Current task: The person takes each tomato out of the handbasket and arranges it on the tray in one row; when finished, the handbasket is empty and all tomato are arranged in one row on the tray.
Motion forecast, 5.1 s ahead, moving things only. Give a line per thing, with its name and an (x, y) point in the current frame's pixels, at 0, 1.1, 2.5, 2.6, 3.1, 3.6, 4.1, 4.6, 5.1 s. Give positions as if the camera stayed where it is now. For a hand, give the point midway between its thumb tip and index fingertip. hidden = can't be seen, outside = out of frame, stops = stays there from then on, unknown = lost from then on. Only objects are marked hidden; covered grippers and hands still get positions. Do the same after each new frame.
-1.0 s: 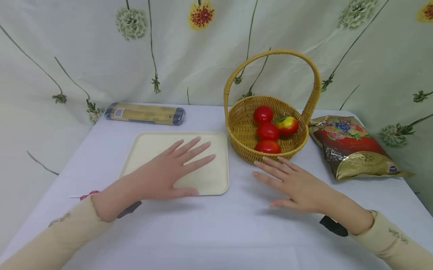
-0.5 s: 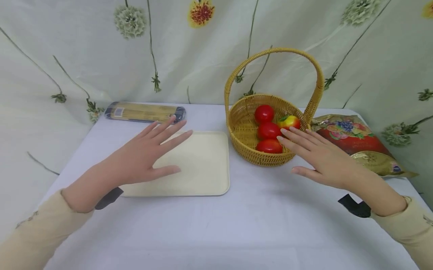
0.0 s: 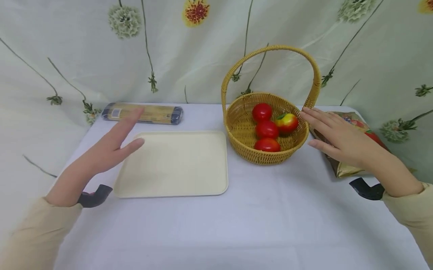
right hand: (294, 130) (291, 119) (270, 129) (269, 130) (263, 133) (262, 134) (260, 137) (259, 141) (258, 141)

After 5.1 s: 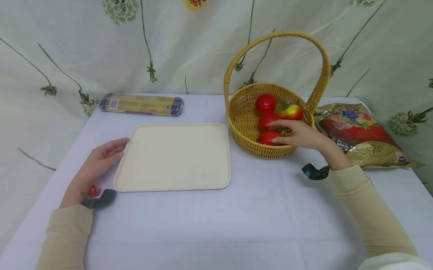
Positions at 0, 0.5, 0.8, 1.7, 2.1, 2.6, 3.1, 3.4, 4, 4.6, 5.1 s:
red and yellow tomato: (270, 140) (270, 140) (270, 140) (270, 140) (270, 140) (270, 138) (270, 135) (271, 132) (264, 127) (220, 114) (149, 129)
right hand: (262, 135) (261, 135) (261, 136) (261, 139) (261, 139) (262, 136) (262, 131) (263, 128) (257, 123) (214, 110) (144, 122)

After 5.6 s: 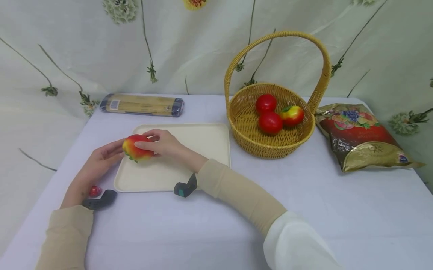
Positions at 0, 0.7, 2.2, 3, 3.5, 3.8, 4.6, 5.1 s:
right hand: (131, 140) (127, 144) (130, 143) (173, 113) (222, 97) (255, 92) (284, 95) (279, 99)

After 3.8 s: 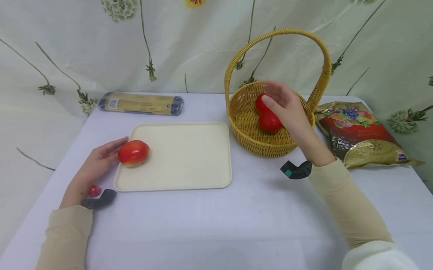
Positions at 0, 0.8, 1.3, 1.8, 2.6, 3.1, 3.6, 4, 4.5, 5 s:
right hand: (256, 91) (284, 94) (279, 98) (274, 102) (269, 107) (264, 112) (260, 116) (259, 119) (258, 121) (259, 116)

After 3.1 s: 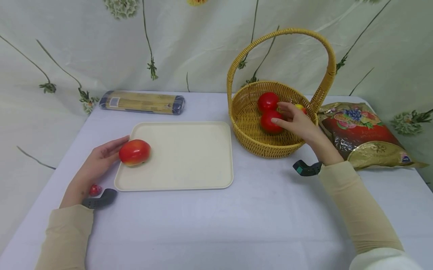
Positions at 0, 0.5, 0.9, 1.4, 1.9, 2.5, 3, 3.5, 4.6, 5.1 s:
red tomato: (273, 121) (272, 122) (270, 124) (268, 125) (268, 121) (265, 112) (248, 113) (214, 122) (172, 144) (165, 147)
right hand: (266, 112) (263, 116) (261, 119) (260, 121) (261, 116) (259, 108) (243, 109) (210, 117) (165, 139) (158, 140)

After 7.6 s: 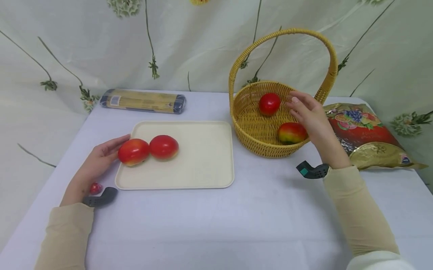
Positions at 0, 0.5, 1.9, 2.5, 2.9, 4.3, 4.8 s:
right hand: (282, 96) (282, 97) (276, 110) (270, 120) (269, 124) (267, 129) (266, 128)

